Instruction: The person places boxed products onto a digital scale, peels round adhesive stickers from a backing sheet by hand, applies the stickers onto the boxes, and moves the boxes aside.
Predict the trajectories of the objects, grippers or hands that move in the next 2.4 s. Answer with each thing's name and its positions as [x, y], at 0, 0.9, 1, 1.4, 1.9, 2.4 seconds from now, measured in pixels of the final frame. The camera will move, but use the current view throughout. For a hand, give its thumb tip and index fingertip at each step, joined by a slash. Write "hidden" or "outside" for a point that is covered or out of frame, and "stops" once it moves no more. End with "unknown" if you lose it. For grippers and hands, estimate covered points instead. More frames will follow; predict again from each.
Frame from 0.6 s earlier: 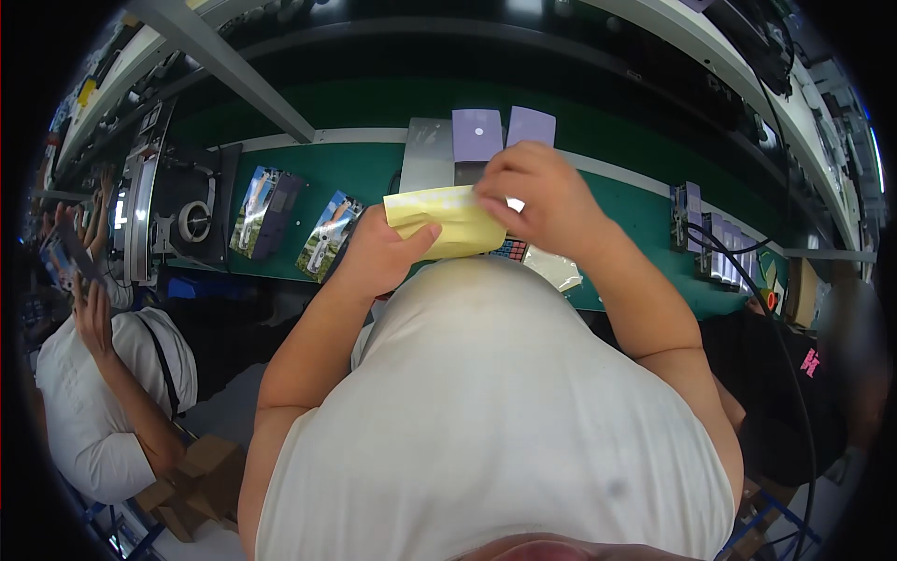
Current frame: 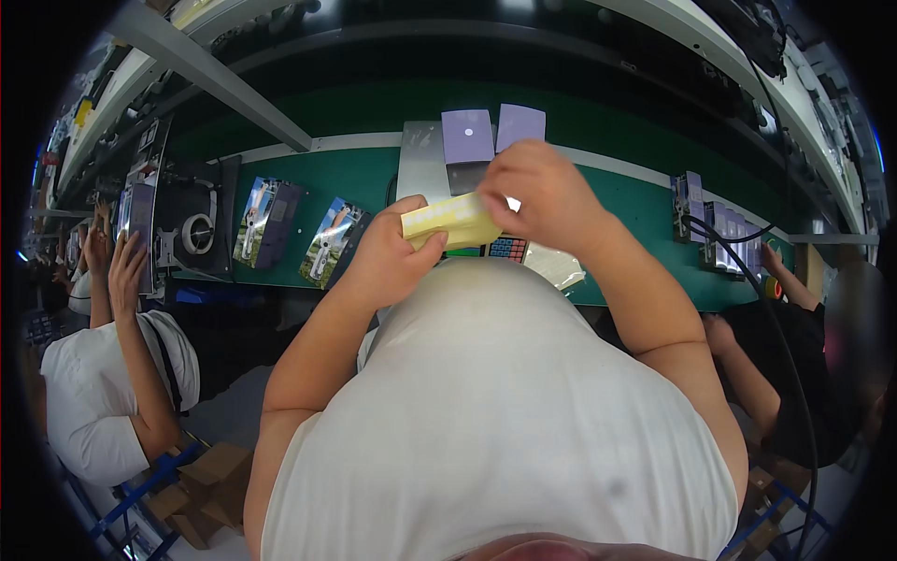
yellow sticker backing sheet: [451, 223] [435, 219] [428, 211] [444, 185] [592, 199] [629, 224]
purple product box: [468, 146] [468, 146] [468, 146] [468, 146] [568, 151] [626, 190]
purple product box: [520, 130] [520, 130] [520, 130] [525, 107] [651, 160] [670, 192]
left hand: [440, 236]/[432, 233] [424, 229]/[418, 222] [418, 221]/[412, 213] [433, 187]/[427, 171] [589, 190]/[583, 163] [628, 215]/[628, 215]
right hand: [493, 198]/[493, 193] [502, 159]/[500, 155] [522, 126]/[519, 120] [545, 131]/[535, 101] [633, 181]/[655, 167] [642, 205]/[667, 195]

